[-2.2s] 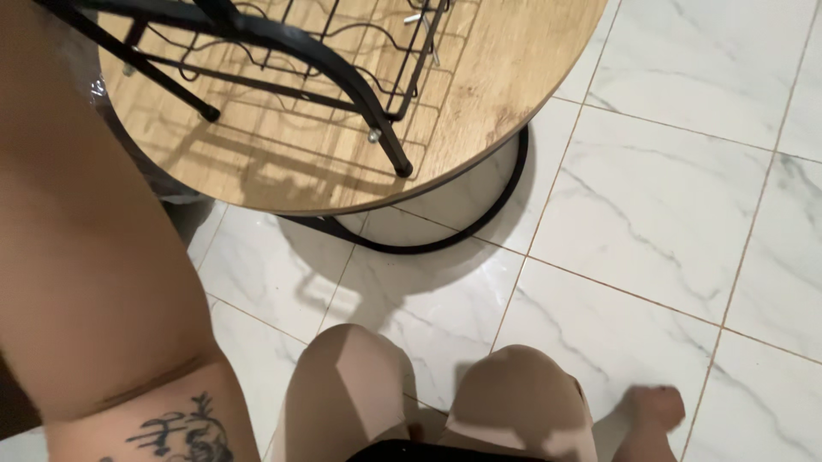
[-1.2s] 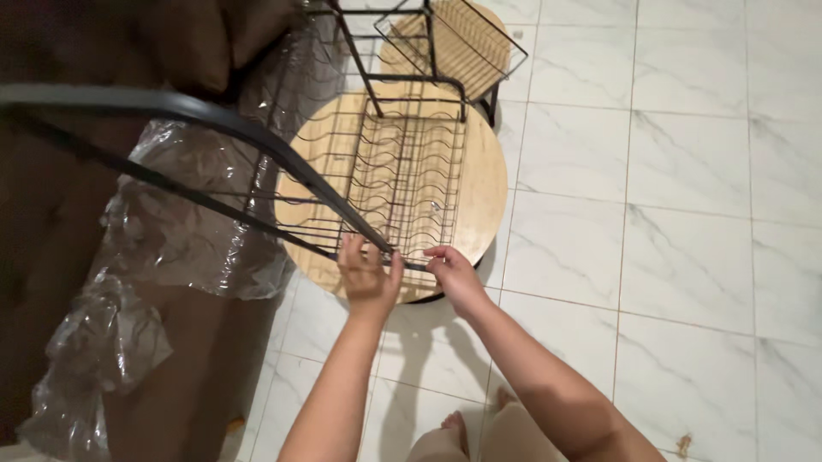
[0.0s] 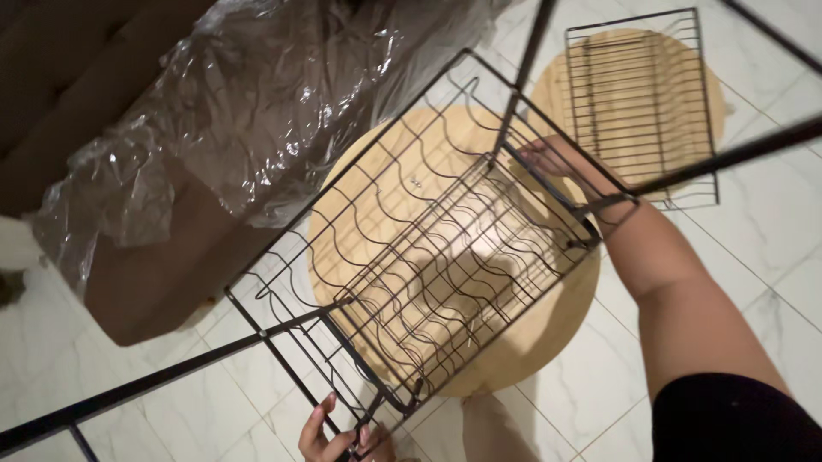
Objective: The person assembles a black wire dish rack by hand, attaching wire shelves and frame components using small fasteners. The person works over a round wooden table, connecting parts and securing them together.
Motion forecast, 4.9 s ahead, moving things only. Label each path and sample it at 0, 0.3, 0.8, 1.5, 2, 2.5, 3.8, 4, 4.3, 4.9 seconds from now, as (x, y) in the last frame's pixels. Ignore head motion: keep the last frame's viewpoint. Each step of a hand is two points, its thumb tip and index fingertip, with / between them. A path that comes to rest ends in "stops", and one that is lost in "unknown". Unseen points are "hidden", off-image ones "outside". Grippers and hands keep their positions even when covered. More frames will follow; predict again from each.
black wire dish rack: (430, 257) (441, 259) (450, 260) (437, 246) (418, 288) (401, 289) stops
small silver wrench: hidden (532, 220) hidden hidden hidden outside (398, 406) (390, 399) (383, 407) outside
left hand: (357, 416)/(352, 431) (354, 427)/(341, 422) (327, 431)/(352, 423) (372, 428)/(367, 436) (349, 451)/(348, 406) outside/(377, 458) (345, 439)/(358, 431) (329, 445)/(345, 430) (332, 440)/(340, 431) outside
right hand: (524, 151)/(520, 158) (514, 148)/(513, 153) (516, 147)/(515, 148) (645, 159)/(637, 155) outside outside (404, 419)/(404, 404) (398, 403)/(401, 394) (399, 407)/(398, 398) outside

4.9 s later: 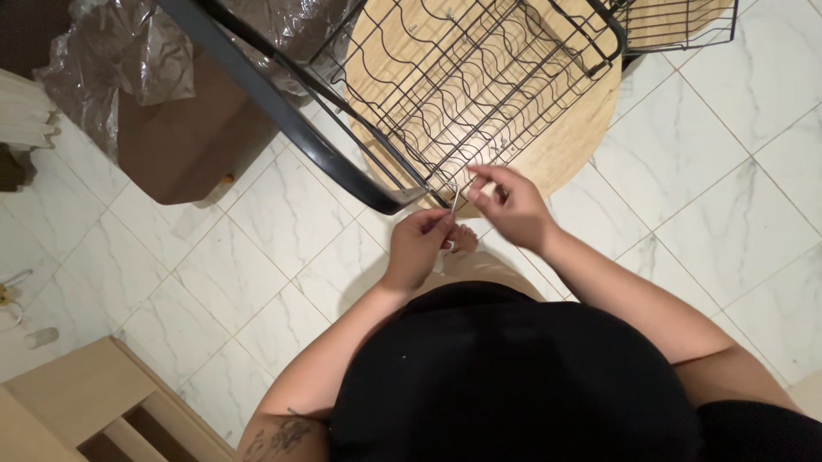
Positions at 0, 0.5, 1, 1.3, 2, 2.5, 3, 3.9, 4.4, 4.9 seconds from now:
small silver wrench: (456, 201) (433, 173) (423, 176) (425, 177) (428, 181) (427, 182) (430, 183) (441, 206) (448, 218) (436, 218)
left hand: (450, 218)/(454, 216) (411, 214)/(427, 219) (408, 214)/(409, 205) (415, 202)/(415, 199) (416, 202)/(414, 201) (411, 207)/(409, 202) (411, 208)/(409, 205) (415, 166)/(425, 170) (420, 163)/(432, 166) (426, 162)/(430, 170)
right hand: (467, 199)/(462, 184) (442, 173)/(442, 171) (429, 168)/(429, 170) (428, 168)/(428, 169) (426, 169)/(426, 168) (424, 172)/(424, 168) (426, 176)/(428, 170) (425, 177)/(431, 150) (463, 206)/(472, 187) (452, 220)/(455, 213)

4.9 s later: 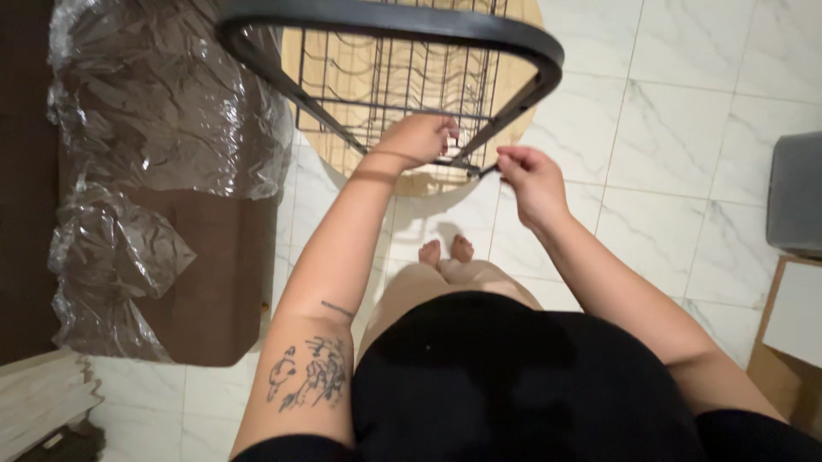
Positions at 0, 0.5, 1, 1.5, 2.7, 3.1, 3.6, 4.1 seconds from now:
right hand: (504, 159)/(501, 153) (488, 165)/(491, 161) (486, 159)/(487, 155) (484, 159)/(487, 157) (497, 158)/(495, 158) (491, 156)/(495, 155) (496, 163)/(499, 166) (496, 169)/(499, 171)

